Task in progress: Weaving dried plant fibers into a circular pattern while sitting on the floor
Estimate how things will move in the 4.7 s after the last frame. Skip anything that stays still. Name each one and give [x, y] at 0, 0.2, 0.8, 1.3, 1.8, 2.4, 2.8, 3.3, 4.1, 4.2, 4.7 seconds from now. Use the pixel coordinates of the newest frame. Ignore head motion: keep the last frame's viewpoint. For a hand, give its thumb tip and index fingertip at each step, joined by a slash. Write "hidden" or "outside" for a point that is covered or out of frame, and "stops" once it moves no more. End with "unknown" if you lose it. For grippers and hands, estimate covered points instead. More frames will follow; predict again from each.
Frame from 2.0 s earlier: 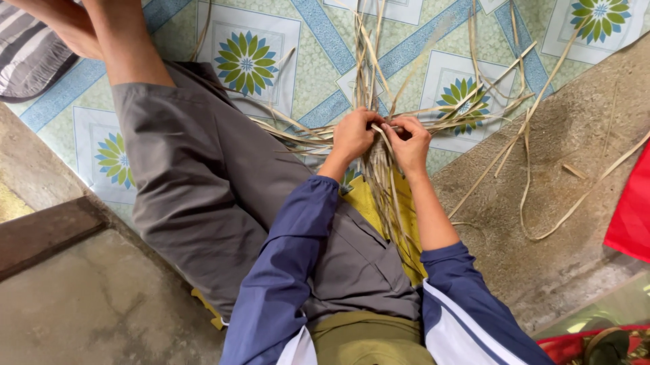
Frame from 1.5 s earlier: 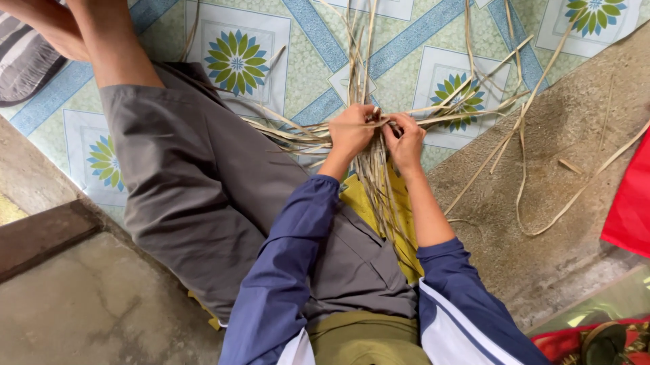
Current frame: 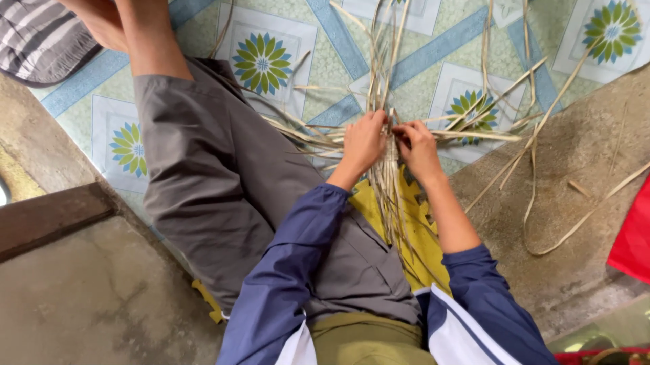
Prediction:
left hand: [386, 136]/[384, 125] [380, 134]/[379, 132] [379, 140]/[387, 136] [388, 139]/[389, 140] [389, 141]/[391, 136] [385, 137]/[392, 134] [382, 138]/[393, 133] [380, 144]/[391, 136] [388, 142]/[392, 140] [390, 145]/[392, 142] [392, 160]/[400, 144]
right hand: [397, 139]/[392, 129] [398, 139]/[397, 128] [400, 140]/[400, 132] [394, 118]/[396, 113] [398, 130]/[398, 125] [396, 129]/[397, 123] [392, 123]/[394, 114] [395, 138]/[393, 132] [399, 132]/[400, 125] stops

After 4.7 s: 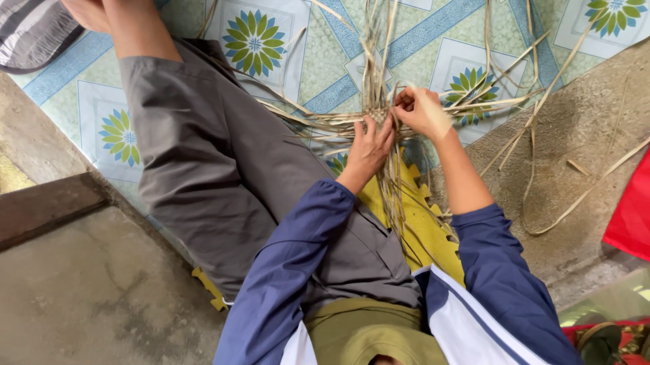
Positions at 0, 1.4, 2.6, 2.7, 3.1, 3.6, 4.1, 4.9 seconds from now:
woven piece of dried plant fiber strips: [380, 124] [379, 129] [378, 129] [377, 130] [374, 132] stops
left hand: [386, 140]/[393, 124] [380, 118]/[388, 107] [393, 113]/[379, 101] [395, 115]/[382, 104] [391, 119]/[378, 109] [383, 121]/[371, 114] [387, 133]/[390, 126] [388, 123]/[387, 116]
right hand: [393, 112]/[395, 106] [391, 115]/[394, 107] [388, 119]/[394, 110] [387, 118]/[393, 110] [385, 120]/[391, 114] [386, 125]/[389, 123] [388, 122]/[389, 121] [389, 121]/[393, 115]

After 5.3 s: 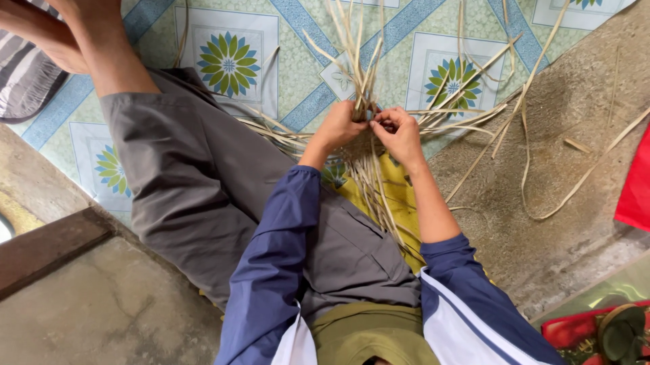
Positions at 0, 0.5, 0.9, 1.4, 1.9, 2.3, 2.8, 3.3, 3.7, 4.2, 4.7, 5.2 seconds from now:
left hand: [378, 125]/[368, 120] [371, 122]/[368, 120] [372, 117]/[369, 114] [361, 112]/[341, 91] [373, 155]/[377, 133] [357, 131]/[358, 117] [357, 131]/[357, 121] [368, 127]/[370, 120] [361, 127]/[370, 118] [349, 137]/[342, 120] [352, 114]/[352, 100] [345, 126]/[348, 117]
right hand: [371, 123]/[374, 119] [365, 129]/[369, 124] [427, 102]/[441, 103] [374, 119]/[373, 113] [377, 121]/[377, 115] [379, 127]/[371, 119] [379, 134]/[372, 116] [376, 114]/[376, 107] [379, 134]/[381, 128] [373, 137]/[378, 129] [356, 119]/[355, 105] [352, 115]/[355, 103]

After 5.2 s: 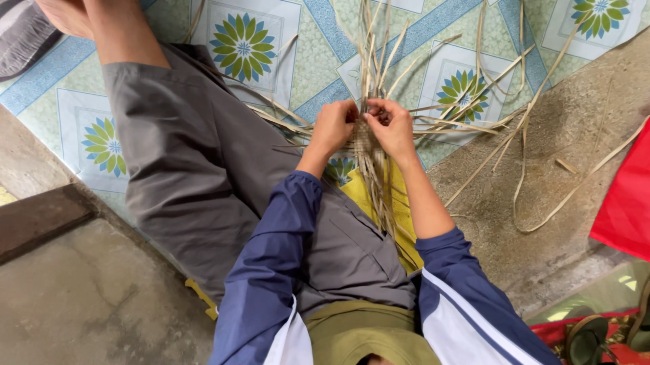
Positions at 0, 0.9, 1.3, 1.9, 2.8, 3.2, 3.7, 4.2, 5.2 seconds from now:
left hand: [354, 124]/[358, 116] [356, 126]/[362, 116] [369, 118]/[365, 112] [369, 116]/[366, 115] [374, 125]/[371, 118] [383, 114]/[381, 111] [376, 114]/[378, 112] [386, 118]/[378, 116] [385, 116]/[375, 118]
right hand: [364, 114]/[368, 102] [366, 123]/[372, 119] [371, 128]/[374, 121] [364, 133]/[372, 132] [369, 128]/[374, 122] [377, 126]/[382, 125] [377, 139]/[381, 136] [385, 129]/[390, 121] [382, 132]/[383, 128]

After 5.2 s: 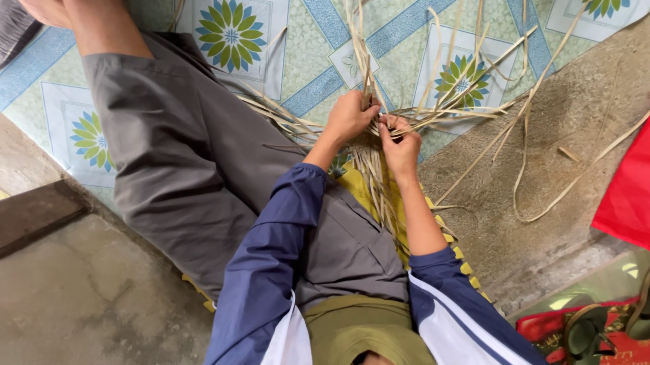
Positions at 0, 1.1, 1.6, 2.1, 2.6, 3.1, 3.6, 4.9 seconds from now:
woven piece of dried plant fiber strips: [365, 134] [362, 126] [353, 107] [344, 99] [354, 108] [355, 105] [347, 103] [358, 106]
left hand: [382, 107]/[372, 110] [375, 108]/[374, 99] [369, 82]/[368, 71] [355, 58]/[345, 46] [350, 113]/[363, 83] [349, 120]/[367, 105] [341, 101]/[346, 93] [328, 129]/[326, 121]
right hand: [379, 124]/[380, 120] [385, 240]/[362, 222] [400, 96]/[410, 87] [349, 107]/[354, 91] [347, 140]/[353, 113] [360, 81]/[357, 74] [354, 89]/[346, 85] [333, 126]/[347, 91]

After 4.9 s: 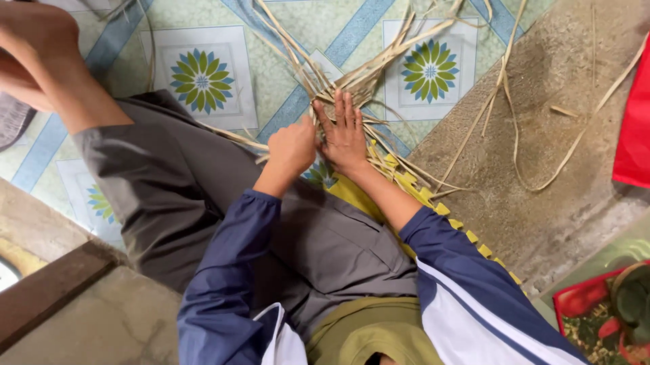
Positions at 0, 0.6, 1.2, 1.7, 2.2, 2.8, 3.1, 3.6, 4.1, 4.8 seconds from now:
woven piece of dried plant fiber strips: [330, 114] [326, 116] stops
left hand: [307, 142]/[303, 135] [267, 154]/[263, 141] [305, 111]/[308, 94] [301, 128]/[300, 127] [302, 119]/[302, 119] [299, 124]/[303, 117] [301, 123]/[304, 118] [291, 128]/[292, 130] [299, 121]/[297, 127] [319, 115]/[316, 102]
right hand: [313, 138]/[314, 103] [328, 139]/[309, 111] [324, 138]/[311, 112] [328, 152]/[318, 111] [306, 121]/[302, 111] [309, 120]/[308, 116] [306, 126]/[307, 119] [302, 123]/[305, 118] [301, 120]/[304, 118] [313, 109]/[315, 106]

